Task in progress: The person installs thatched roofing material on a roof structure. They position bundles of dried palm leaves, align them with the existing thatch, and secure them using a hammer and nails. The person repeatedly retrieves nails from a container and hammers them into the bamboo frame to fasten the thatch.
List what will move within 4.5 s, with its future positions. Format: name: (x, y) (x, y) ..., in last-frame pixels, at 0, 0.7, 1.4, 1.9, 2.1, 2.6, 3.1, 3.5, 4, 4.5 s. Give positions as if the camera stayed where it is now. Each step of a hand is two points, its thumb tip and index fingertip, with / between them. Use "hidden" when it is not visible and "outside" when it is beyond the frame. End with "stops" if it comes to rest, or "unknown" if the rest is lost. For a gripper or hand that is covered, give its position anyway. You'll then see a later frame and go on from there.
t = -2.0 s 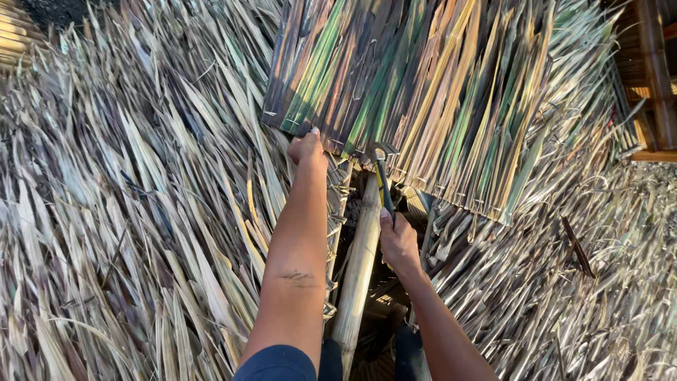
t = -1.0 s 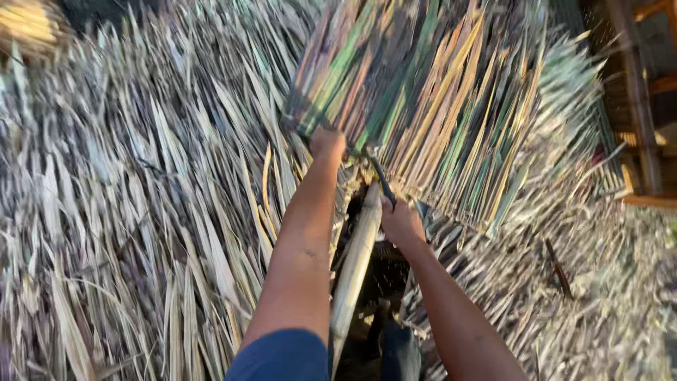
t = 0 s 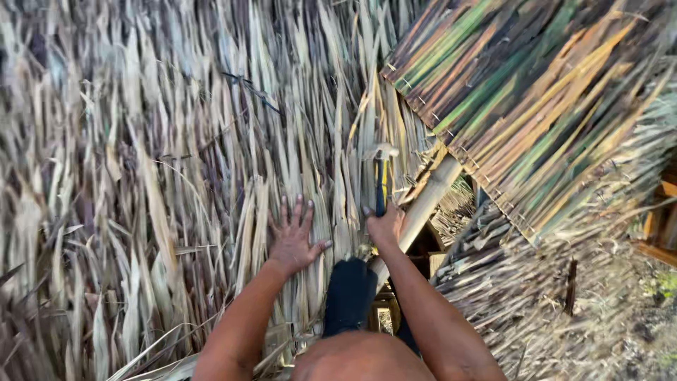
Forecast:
claw hammer with yellow and black handle: (382, 182) (382, 177) (380, 201) (380, 197) (381, 200) (384, 199) (379, 200) (386, 197) (381, 198) (286, 169)
left hand: (330, 240)/(310, 201) (327, 237)/(309, 199) (327, 239)/(309, 196) (326, 237)/(308, 195) (328, 239)/(309, 195) (328, 237)/(309, 194) (328, 238)/(307, 197) (330, 237)/(309, 195) (331, 236)/(310, 194) (268, 253)/(267, 231)
right hand: (367, 207)/(383, 201) (367, 207)/(387, 196) (366, 230)/(381, 217) (364, 229)/(383, 215) (364, 229)/(386, 216) (363, 229)/(383, 217) (364, 231)/(386, 215) (364, 228)/(384, 215) (365, 227)/(384, 215) (306, 218)/(324, 194)

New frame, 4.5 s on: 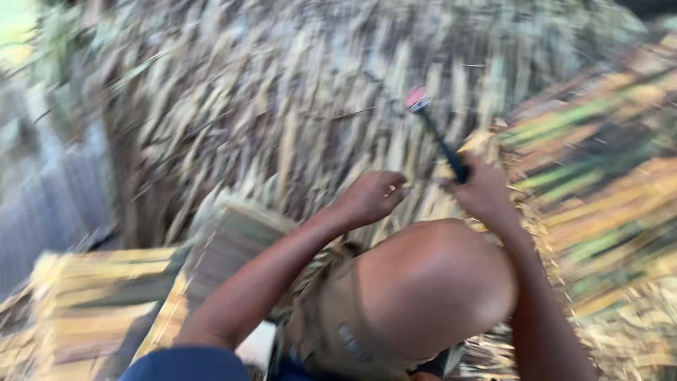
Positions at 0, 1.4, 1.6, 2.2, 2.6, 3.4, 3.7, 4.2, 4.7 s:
claw hammer with yellow and black handle: (440, 141) (434, 160) (445, 191) (481, 252) (453, 279) (461, 272) (513, 303) (632, 311) (550, 315)
golden-brown stitched palm thatch panel: (100, 312) (101, 324) (124, 304) outside (539, 200) (532, 217) (513, 217) (610, 221) (603, 216)
left hand: (400, 194)/(401, 181) (199, 284)/(203, 277) (207, 277)/(217, 268) (519, 102)/(530, 80) (553, 270)/(564, 269) (544, 273)/(547, 269) (515, 267)/(518, 269) (608, 274)/(609, 271) (539, 223)/(536, 223)
right hand: (438, 182)/(456, 172) (440, 189)/(451, 194) (444, 215)/(448, 219) (459, 252)/(480, 260) (474, 250)/(481, 258) (469, 259)/(470, 258) (501, 281)/(498, 284) (608, 276)/(605, 279) (555, 301)/(547, 303)

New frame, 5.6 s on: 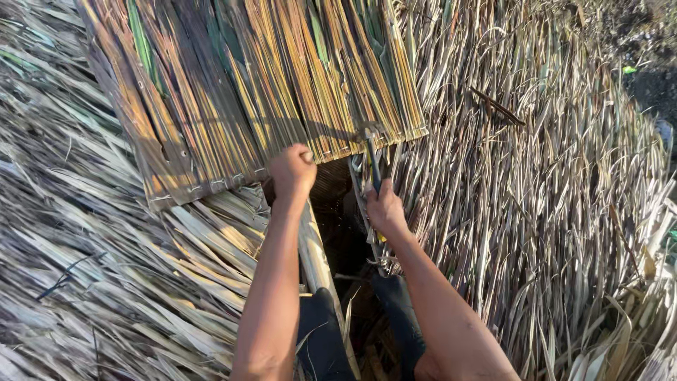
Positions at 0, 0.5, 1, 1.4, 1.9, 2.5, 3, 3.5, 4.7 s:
claw hammer with yellow and black handle: (374, 169) (375, 165) (384, 171) (371, 174) (373, 174) (378, 153) (383, 177) (374, 167) outside
golden-brown stitched palm thatch panel: (259, 95) (261, 96) (261, 96) (261, 96) (261, 96) (259, 71) (260, 70) (261, 61) (262, 86)
left hand: (305, 157)/(306, 155) (348, 142)/(350, 132) (349, 148)/(350, 147) (350, 149)/(349, 149) (348, 156)/(344, 152) (326, 145)/(320, 156) (325, 147)/(320, 156) (316, 151)/(317, 155) outside
right hand: (368, 183)/(380, 189) (368, 184)/(379, 195) (375, 196)/(381, 208) (371, 196)/(378, 210) (375, 197)/(383, 210) (380, 186)/(387, 203) (374, 195)/(377, 202) (367, 188)/(374, 198) outside

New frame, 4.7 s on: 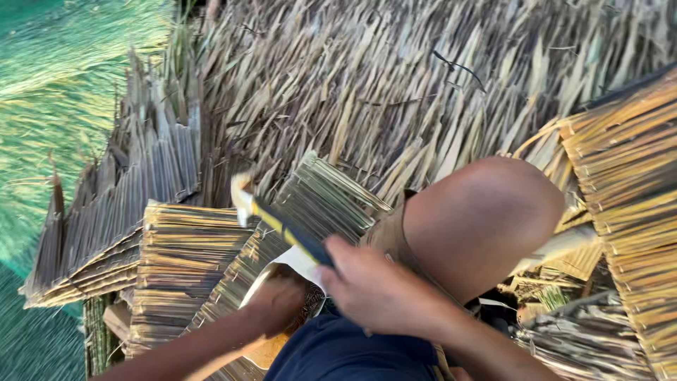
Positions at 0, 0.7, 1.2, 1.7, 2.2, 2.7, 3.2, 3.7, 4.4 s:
claw hammer with yellow and black handle: (284, 228) (275, 252) (311, 199) outside (597, 235) (617, 236) (604, 228) (588, 240) (614, 224)
golden-brown stitched palm thatch panel: (629, 212) (629, 212) (629, 212) (629, 212) (629, 212) (629, 212) (629, 212) outside outside
left hand: (302, 304)/(308, 295) (302, 294)/(306, 287) (287, 246)/(290, 246) (599, 127)/(603, 131) (606, 181)/(611, 187) (580, 195)/(584, 196) (584, 193)/(589, 196) (565, 153)/(561, 147) (556, 152)/(542, 152)
right hand: (316, 269)/(336, 271) (300, 289)/(318, 282) (357, 270)/(360, 244) outside/(665, 230) (578, 246)/(564, 253) (596, 243)/(577, 252) (585, 239)/(569, 252) (569, 253)/(550, 264) (614, 238)/(596, 243)

